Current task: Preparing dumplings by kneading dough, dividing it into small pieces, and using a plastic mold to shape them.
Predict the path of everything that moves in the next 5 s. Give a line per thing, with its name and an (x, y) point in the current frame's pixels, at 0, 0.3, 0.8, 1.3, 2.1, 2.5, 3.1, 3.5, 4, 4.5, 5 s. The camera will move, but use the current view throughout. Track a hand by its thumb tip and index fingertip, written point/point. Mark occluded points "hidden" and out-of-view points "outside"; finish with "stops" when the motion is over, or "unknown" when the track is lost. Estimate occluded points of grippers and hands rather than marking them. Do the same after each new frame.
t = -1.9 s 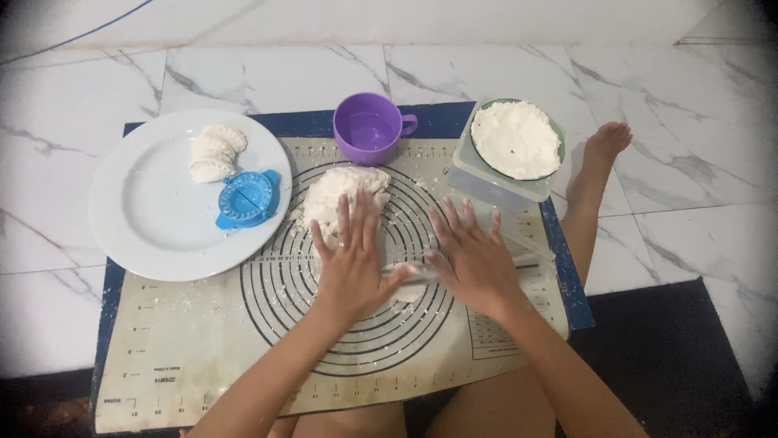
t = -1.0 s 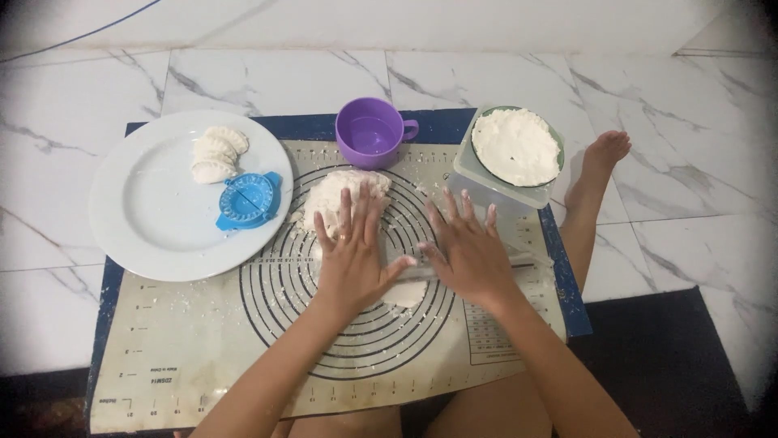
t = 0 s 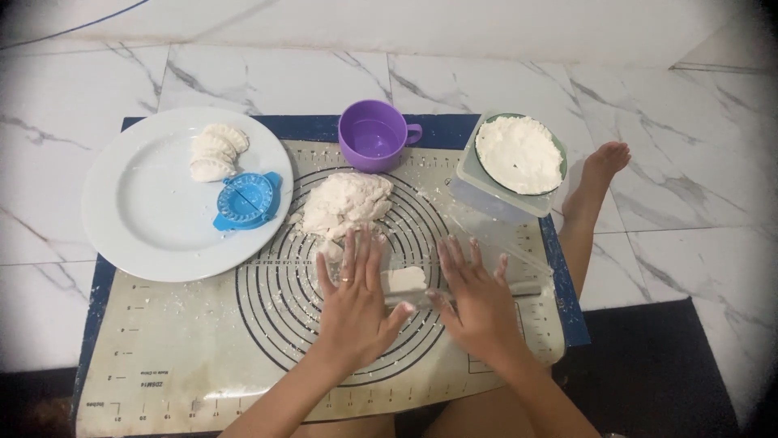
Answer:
steel rolling pin: (432, 298) (423, 276) (425, 297) (424, 280) (436, 285) (445, 282) (441, 275) (445, 279) (451, 312) (486, 249) (482, 225)
left hand: (416, 296)/(381, 237) (412, 250)/(377, 193) (414, 304)/(378, 240) (414, 262)/(381, 205) (421, 266)/(385, 206) (423, 276)/(387, 211) (418, 261)/(383, 197) (415, 257)/(385, 198) (428, 311)/(389, 239) (421, 305)/(407, 209) (421, 314)/(423, 232)
right hand: (429, 293)/(438, 245) (418, 239)/(430, 202) (426, 293)/(441, 242) (418, 251)/(430, 210) (424, 250)/(434, 206) (426, 259)/(432, 216) (418, 246)/(427, 203) (417, 253)/(431, 208) (426, 313)/(443, 252) (475, 260)/(492, 242) (504, 234)/(512, 221)

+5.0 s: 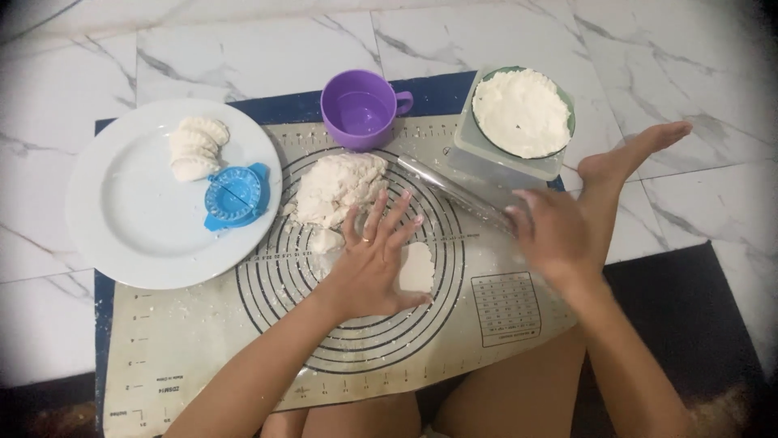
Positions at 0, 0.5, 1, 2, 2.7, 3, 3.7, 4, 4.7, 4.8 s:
small piece of dumpling dough: (412, 268) (412, 268) (412, 268) (411, 274) (406, 270) (399, 254) (386, 166) (396, 161) (384, 194) (390, 189)
blue plastic dumpling mold: (237, 196) (237, 196) (237, 196) (237, 196) (237, 196) (237, 196) (255, 193) (261, 166) (349, 211) (349, 210)
clear plastic spatula knife: (517, 192) (517, 192) (477, 253) (450, 266) (438, 272) (433, 266) (422, 252) stops
left hand: (428, 300)/(422, 217) (426, 284)/(406, 195) (407, 242)/(395, 197) (417, 275)/(412, 249) (409, 267)/(408, 257) (403, 257)/(399, 243) (294, 203)/(220, 207) (311, 190)/(236, 167) (334, 185)/(338, 200) (331, 187)/(338, 200)
right hand: (510, 209)/(518, 194) (555, 226)/(552, 214) (477, 264)/(485, 259) (467, 264)/(474, 269) (447, 273)/(453, 274) (408, 283)/(398, 218) (393, 151)/(382, 140) (402, 153)/(399, 141) (391, 186)/(392, 168) (393, 180)/(396, 162)

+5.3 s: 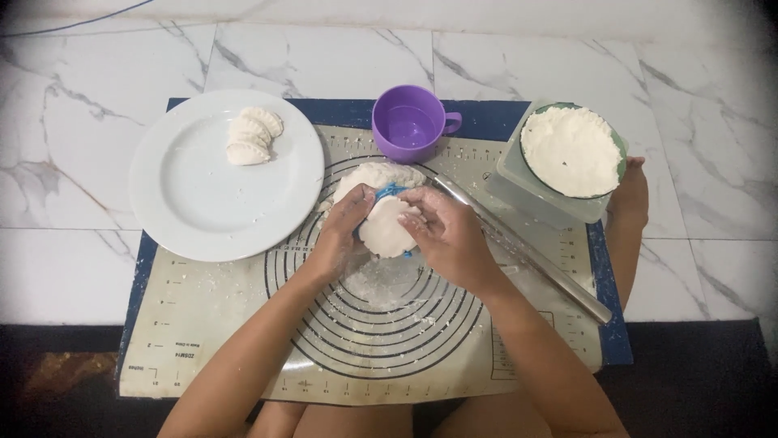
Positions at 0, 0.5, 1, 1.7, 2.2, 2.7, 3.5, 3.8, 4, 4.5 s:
small piece of dumpling dough: (390, 226) (398, 221) (395, 216) (393, 211) (395, 223) (396, 202) (389, 201) (377, 194) (378, 197) (370, 213)
blue plastic dumpling mold: (389, 220) (396, 217) (395, 212) (394, 205) (394, 218) (398, 199) (387, 205) (377, 195) (378, 198) (373, 216)
left hand: (370, 191)/(384, 202) (377, 191)/(390, 208) (389, 199)/(390, 205) (376, 195)/(377, 186) (379, 204)/(385, 198) (351, 186)/(375, 187) (389, 220)/(399, 205) (384, 211)/(384, 196) (388, 215)/(384, 199) (387, 221)/(378, 225)
right hand: (400, 220)/(398, 203) (397, 209)/(403, 189) (405, 200)/(420, 176) (403, 193)/(416, 177) (399, 201)/(406, 190) (419, 181)/(411, 189) (414, 203)/(395, 175) (382, 228)/(403, 176) (386, 226)/(403, 179) (395, 224)/(401, 200)

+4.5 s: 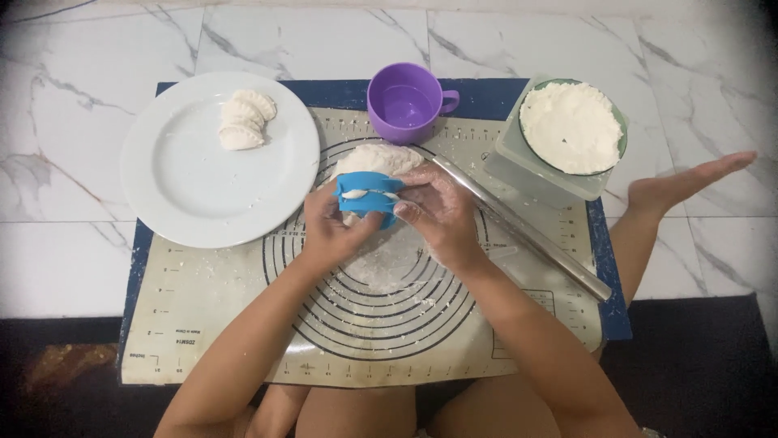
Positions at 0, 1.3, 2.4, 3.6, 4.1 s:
blue plastic dumpling mold: (368, 197) (365, 203) (354, 174) (367, 195) (366, 198)
left hand: (383, 203)/(374, 207) (373, 214)/(372, 214) (365, 174)/(355, 175) (370, 202)/(373, 201) (368, 205)/(372, 204)
right hand: (391, 205)/(397, 181) (390, 202)/(377, 194) (381, 197)/(387, 162) (387, 206)/(387, 178) (384, 207)/(380, 187)

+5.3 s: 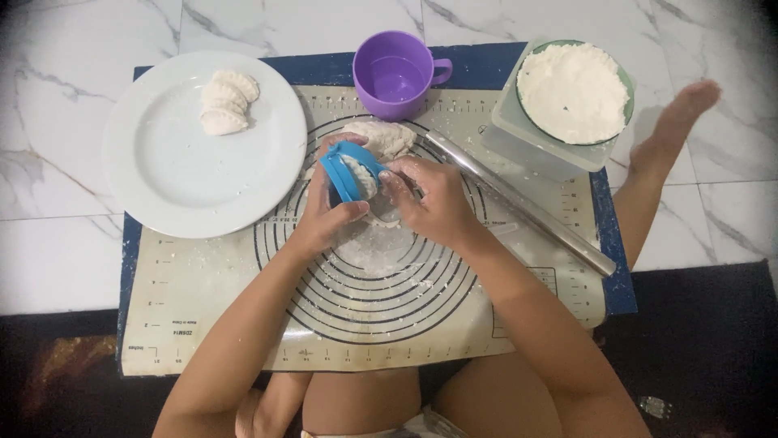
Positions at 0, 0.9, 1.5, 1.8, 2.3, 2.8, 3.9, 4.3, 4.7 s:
small piece of dumpling dough: (360, 176) (382, 141) (391, 145) (390, 143) hidden hidden (427, 149) (429, 161) (429, 161)
blue plastic dumpling mold: (354, 172) (365, 143) (372, 146) (370, 147) (385, 155) (390, 156) (393, 152) (396, 156) (391, 159)
left hand: (367, 203)/(358, 138) (343, 153)/(368, 147) (356, 170)/(370, 135) (353, 166)/(371, 132) (381, 184)/(388, 148) (378, 190)/(388, 168) (379, 189)/(394, 145) (376, 197)/(393, 147) (367, 199)/(387, 151)
right hand: (384, 172)/(384, 183) (412, 135)/(399, 137) (371, 178)/(404, 117) (379, 170)/(404, 116) (398, 168)/(421, 127) (405, 168)/(421, 127) (410, 160)/(420, 130) (396, 162)/(411, 131) (389, 164)/(407, 133)

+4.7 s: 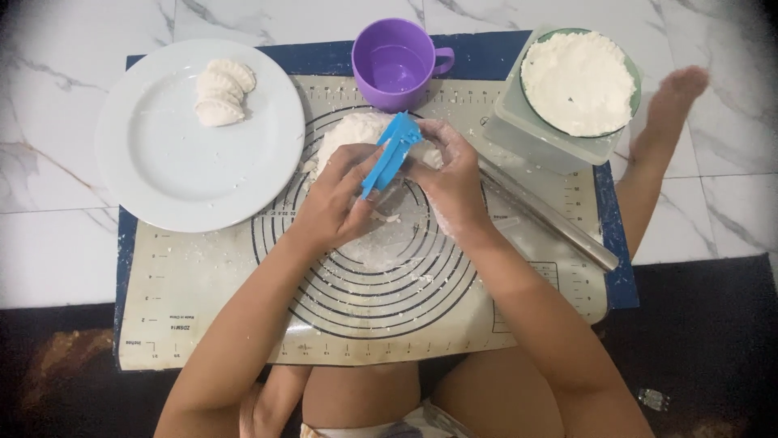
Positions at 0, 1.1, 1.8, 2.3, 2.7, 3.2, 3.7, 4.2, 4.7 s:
small piece of dumpling dough: (430, 157) (402, 142) (373, 191) (301, 119) (201, 113) (213, 124) stops
blue plastic dumpling mold: (391, 155) (334, 134) (335, 150) (335, 150) (335, 150) (335, 150) (347, 146) (345, 168) (339, 171)
clear plastic spatula knife: (466, 226) (466, 226) (466, 226) (466, 226) (466, 226) (437, 263) (391, 185) (407, 165) (398, 182)
left hand: (367, 196)/(388, 147) (292, 135)/(298, 114) (343, 150)/(377, 173) (306, 128)/(301, 111) (203, 113)/(183, 101) (221, 132)/(194, 119) (359, 156)/(326, 127) (342, 153)/(323, 165) (288, 136)/(330, 159)
right hand: (389, 160)/(408, 128) (398, 147)/(411, 113) (385, 179)/(381, 166) (396, 181)/(397, 167) (446, 246)/(447, 236) (448, 261)/(450, 249) (398, 183)/(387, 177) (390, 166)/(372, 125) (387, 173)/(372, 141)

